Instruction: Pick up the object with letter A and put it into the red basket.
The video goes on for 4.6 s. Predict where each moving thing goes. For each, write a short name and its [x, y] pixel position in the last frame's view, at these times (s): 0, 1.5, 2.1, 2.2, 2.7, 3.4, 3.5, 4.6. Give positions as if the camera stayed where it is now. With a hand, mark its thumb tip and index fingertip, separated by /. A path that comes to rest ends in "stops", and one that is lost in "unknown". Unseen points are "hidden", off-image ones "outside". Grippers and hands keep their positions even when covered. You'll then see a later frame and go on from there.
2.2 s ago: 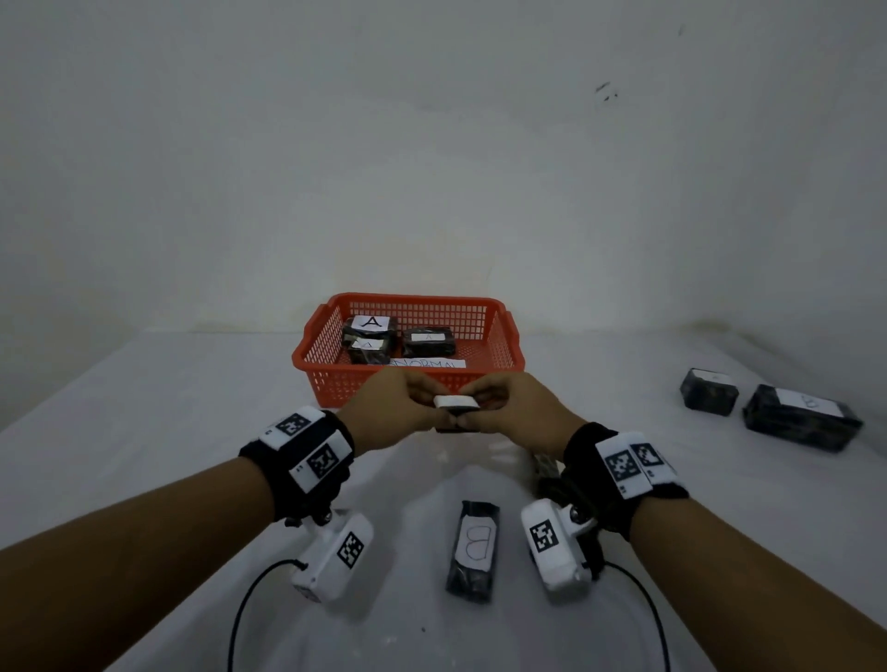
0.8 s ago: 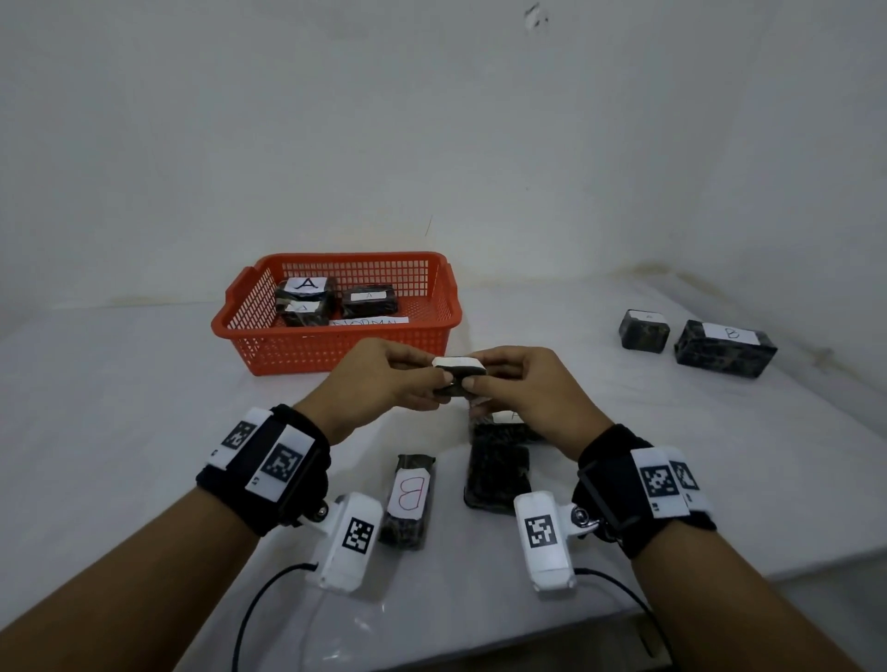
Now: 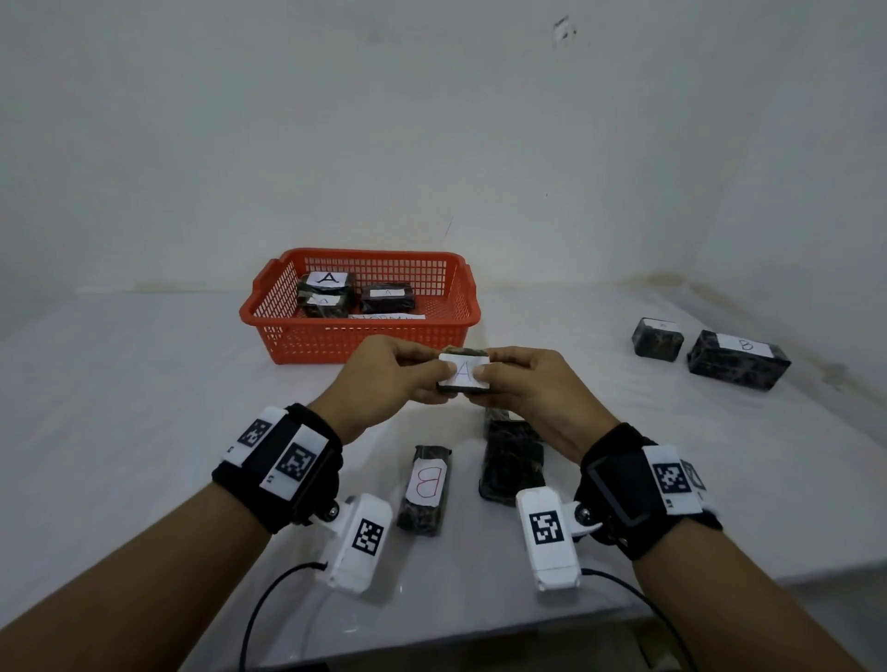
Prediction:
left hand: [449, 367]/[455, 364] [449, 376]/[454, 369] [451, 387]/[456, 365] [448, 392]/[452, 364] [455, 376]/[463, 369] [457, 385]/[461, 373] [450, 386]/[458, 368] [459, 378]/[459, 360]
right hand: [476, 368]/[469, 361] [475, 375]/[468, 372] [476, 387]/[475, 368] [473, 386]/[473, 366] [478, 384]/[475, 372] [476, 393]/[477, 374] [476, 383]/[478, 373] [480, 382]/[474, 372]

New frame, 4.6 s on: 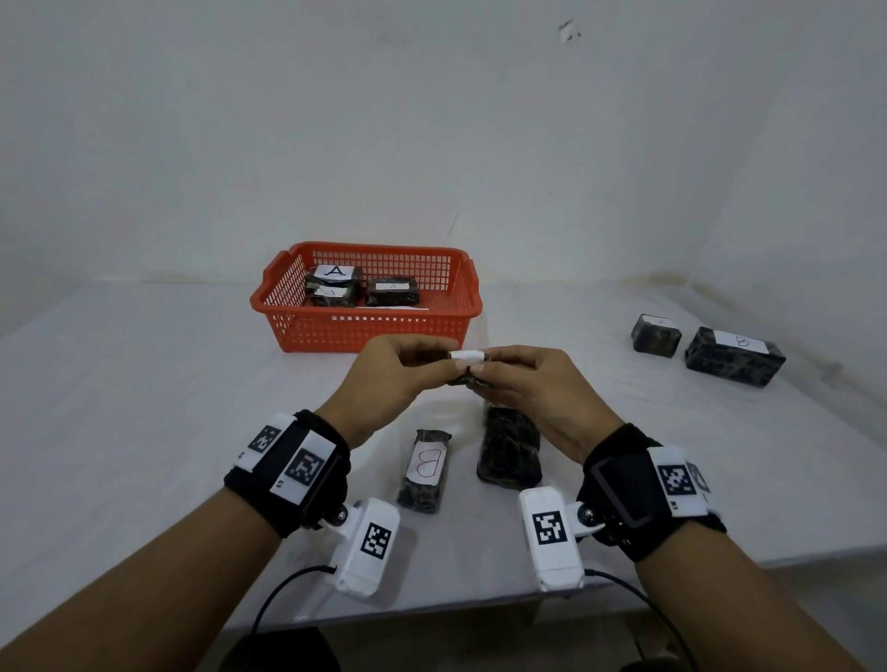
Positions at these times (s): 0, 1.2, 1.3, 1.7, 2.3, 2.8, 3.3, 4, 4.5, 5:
small dark wrapped box with white A label: [467, 364] [467, 375] [469, 375] [475, 369] [466, 365] [440, 320] [407, 233] [408, 254] [432, 285] [431, 285]
left hand: [459, 363]/[460, 346] [466, 380]/[462, 339] [459, 369]/[458, 342] [468, 364]/[470, 348] [452, 359]/[460, 359] [419, 304]/[442, 311] [395, 226]/[393, 236] [399, 255]/[390, 261] [416, 301]/[425, 296] unknown
right hand: [479, 367]/[474, 358] [476, 376]/[476, 363] [478, 373]/[478, 356] [482, 365]/[480, 362] [474, 364]/[467, 366] [451, 329]/[452, 313] [411, 226]/[415, 234] [406, 244]/[416, 252] [429, 249]/[434, 247] unknown

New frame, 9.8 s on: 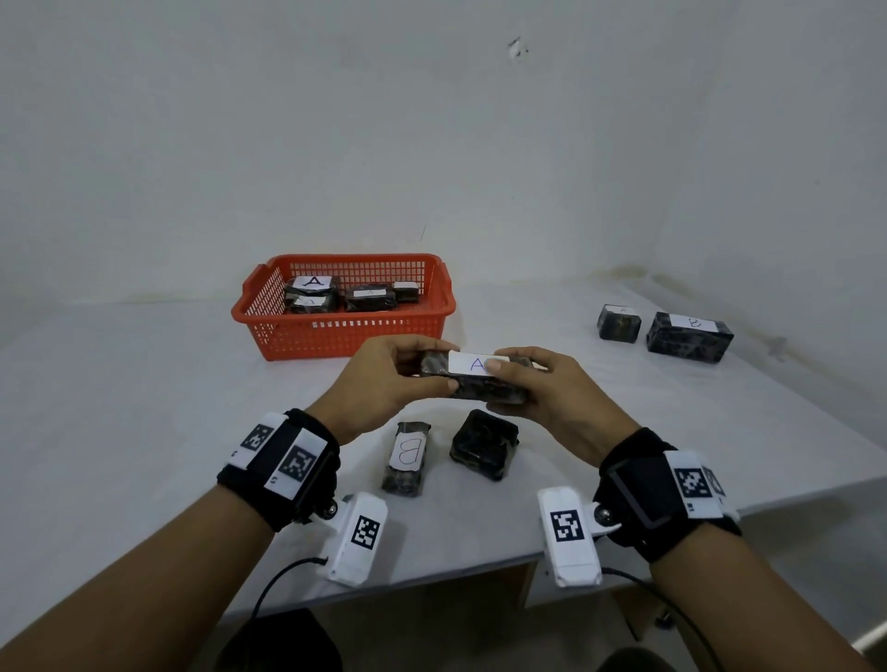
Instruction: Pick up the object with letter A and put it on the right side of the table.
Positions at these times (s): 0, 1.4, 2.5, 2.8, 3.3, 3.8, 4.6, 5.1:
long dark wrapped box with white A label: [474, 376] [486, 378] [486, 389] [488, 389] [488, 388] [491, 393] [496, 391] [500, 397]
left hand: [452, 389]/[455, 353] [457, 396]/[461, 355] [459, 381]/[465, 371] [455, 377]/[466, 370] [463, 414]/[465, 375] [472, 388]/[470, 378] [467, 384]/[473, 379] [465, 420]/[480, 387]
right hand: [490, 368]/[488, 366] [509, 367]/[492, 372] [502, 387]/[492, 377] [506, 383]/[496, 374] [514, 388]/[506, 372] [509, 378]/[502, 385] [527, 394]/[512, 377] [533, 386]/[521, 368]

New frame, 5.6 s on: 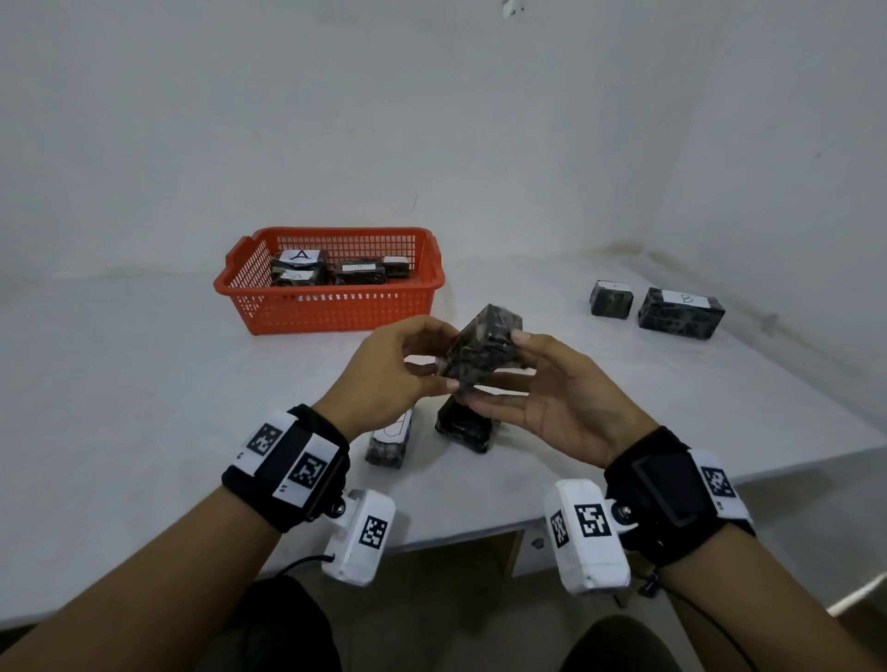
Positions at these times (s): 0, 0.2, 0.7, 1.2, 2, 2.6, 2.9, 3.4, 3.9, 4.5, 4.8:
long dark wrapped box with white A label: [481, 348] [481, 346] [476, 369] [489, 369] [489, 378] [490, 381] [495, 378] [497, 368] [494, 362] [489, 370] [491, 371]
left hand: [455, 388]/[458, 342] [459, 382]/[458, 337] [461, 357]/[479, 349] [482, 370]/[491, 351] [485, 377]/[483, 351] [490, 398]/[476, 342] [499, 396]/[477, 325] [496, 391]/[495, 330] [489, 348]/[508, 354] [484, 364]/[493, 359] [485, 378]/[491, 357]
right hand: [511, 339]/[484, 349] [505, 337]/[477, 344] [489, 364]/[471, 350] [485, 387]/[480, 353] [506, 389]/[489, 352] [500, 392]/[490, 352] [504, 370]/[495, 350] [515, 333]/[489, 346] [501, 352]/[492, 345] [496, 382]/[488, 347] [501, 381]/[492, 342]

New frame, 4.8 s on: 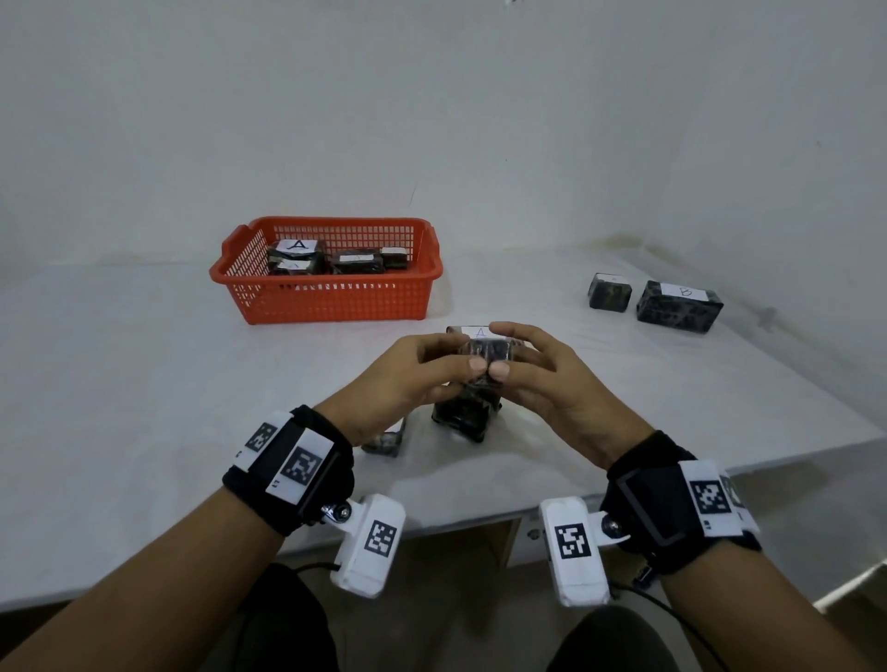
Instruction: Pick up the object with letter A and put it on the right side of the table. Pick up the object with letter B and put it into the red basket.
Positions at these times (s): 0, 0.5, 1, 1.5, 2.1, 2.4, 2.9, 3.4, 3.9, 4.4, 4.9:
long dark wrapped box with white A label: [488, 360] [487, 366] [491, 362] [484, 368] [499, 361] [542, 361] [633, 344] [628, 324] [625, 321] [628, 312] [628, 312]
left hand: [482, 366]/[488, 346] [479, 354]/[492, 347] [483, 359]/[485, 346] [478, 357]/[492, 354] [479, 330]/[480, 334] [518, 339]/[512, 339] [597, 324]/[599, 330] [602, 305]/[579, 309] [598, 298]/[586, 296] [577, 278]/[553, 291] [470, 369]/[473, 338]
right hand: [497, 370]/[489, 331] [492, 375]/[491, 330] [491, 376]/[486, 330] [499, 365]/[487, 335] [522, 363]/[516, 359] [570, 361]/[562, 368] [657, 335]/[653, 343] [641, 318]/[654, 325] [639, 318]/[653, 318] [620, 295]/[630, 297] [458, 389]/[469, 342]

